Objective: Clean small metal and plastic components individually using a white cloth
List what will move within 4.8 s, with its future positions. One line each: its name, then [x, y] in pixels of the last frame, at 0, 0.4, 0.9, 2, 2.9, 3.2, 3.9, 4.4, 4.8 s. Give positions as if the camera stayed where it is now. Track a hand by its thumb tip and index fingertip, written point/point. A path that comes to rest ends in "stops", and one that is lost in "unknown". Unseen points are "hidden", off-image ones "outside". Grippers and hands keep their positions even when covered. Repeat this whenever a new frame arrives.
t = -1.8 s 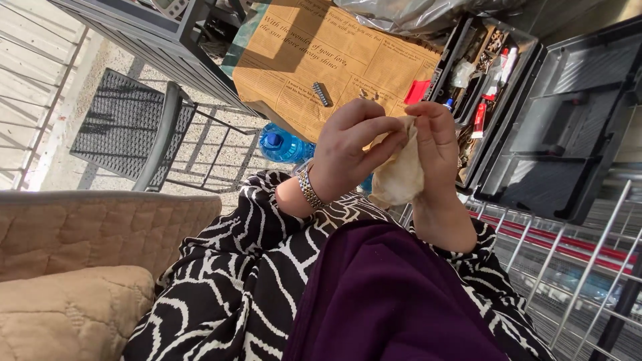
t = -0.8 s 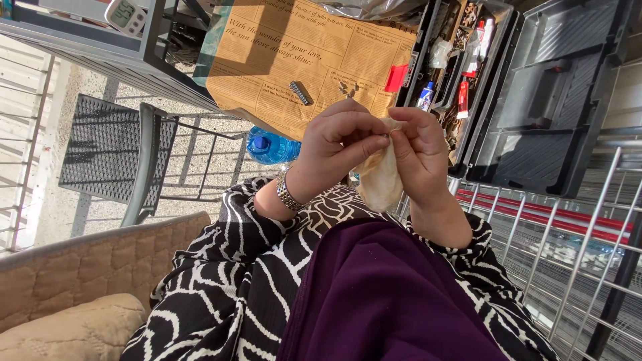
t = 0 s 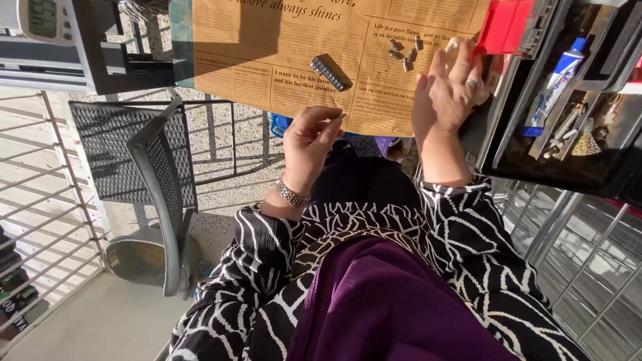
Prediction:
white cloth: [453, 48] [450, 58] [443, 65] stops
black plastic bit holder: [330, 73] [330, 73] [330, 73] [341, 85] [351, 92] [355, 100] [356, 105] [358, 110] [360, 108]
small metal screwdriver bit: [342, 116] [349, 108] [358, 104] [355, 82] [357, 93] [361, 100] hidden hidden hidden
left hand: [340, 122]/[339, 114] [348, 112]/[349, 108] [354, 109]/[353, 104] [364, 109]/[314, 65] [369, 111]/[331, 82] [371, 117]/[335, 86] [375, 119]/[345, 95] [378, 128]/[347, 99] [378, 126]/[345, 94]
right hand: [446, 69]/[439, 48] [437, 91]/[444, 78] [364, 109]/[358, 92] [361, 85]/[363, 75] [365, 89]/[360, 83] [375, 100]/[361, 103] [365, 104]/[360, 112] [369, 103]/[365, 116] [372, 100]/[366, 112]

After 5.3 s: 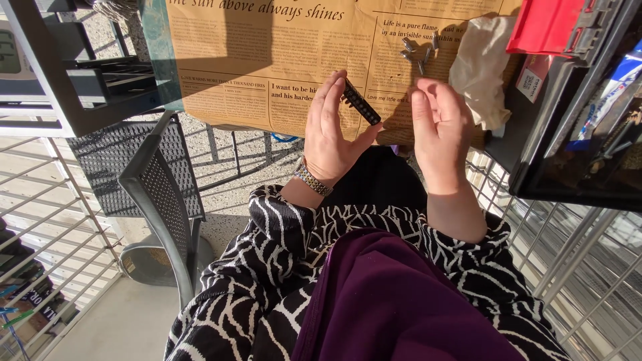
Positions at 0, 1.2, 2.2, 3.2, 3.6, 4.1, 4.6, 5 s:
white cloth: [483, 70] [483, 70] outside outside outside outside [418, 224] [375, 165]
black plastic bit holder: [359, 102] [344, 80] stops
small metal screwdriver bit: [421, 67] [387, 120] hidden hidden outside [574, 240] [436, 126] [380, 81]
left hand: [381, 120]/[340, 81] [382, 122]/[376, 117] [598, 291]/[575, 296] outside outside outside [424, 163]/[419, 158] [371, 105]/[313, 63]
right hand: [417, 94]/[420, 84] [399, 122]/[400, 107] outside outside outside outside [431, 160]/[430, 153] [381, 81]/[381, 77]

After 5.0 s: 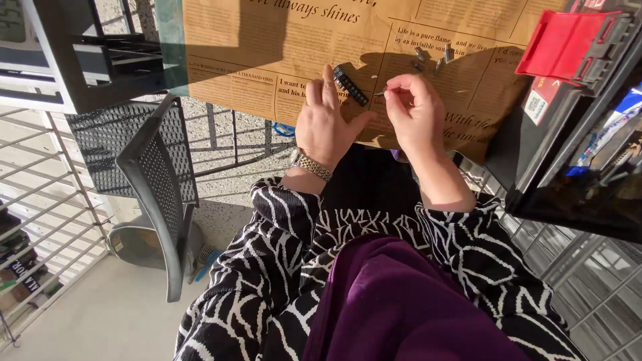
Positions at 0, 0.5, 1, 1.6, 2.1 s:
white cloth: [374, 173] [338, 110] [338, 113] [352, 123] [367, 134]
black plastic bit holder: [350, 85] [351, 94] [353, 99] [366, 114] [373, 115]
small metal screwdriver bit: [387, 90] [361, 91] [365, 99] hidden hidden
left hand: [375, 113]/[324, 65] [372, 118]/[331, 67] [373, 123]/[336, 74] [383, 135]/[353, 87] [394, 146]/[365, 94]
right hand: [388, 91]/[389, 87] [370, 87]/[370, 79] [371, 96]/[373, 89] [378, 114]/[371, 119] [383, 126]/[375, 134]

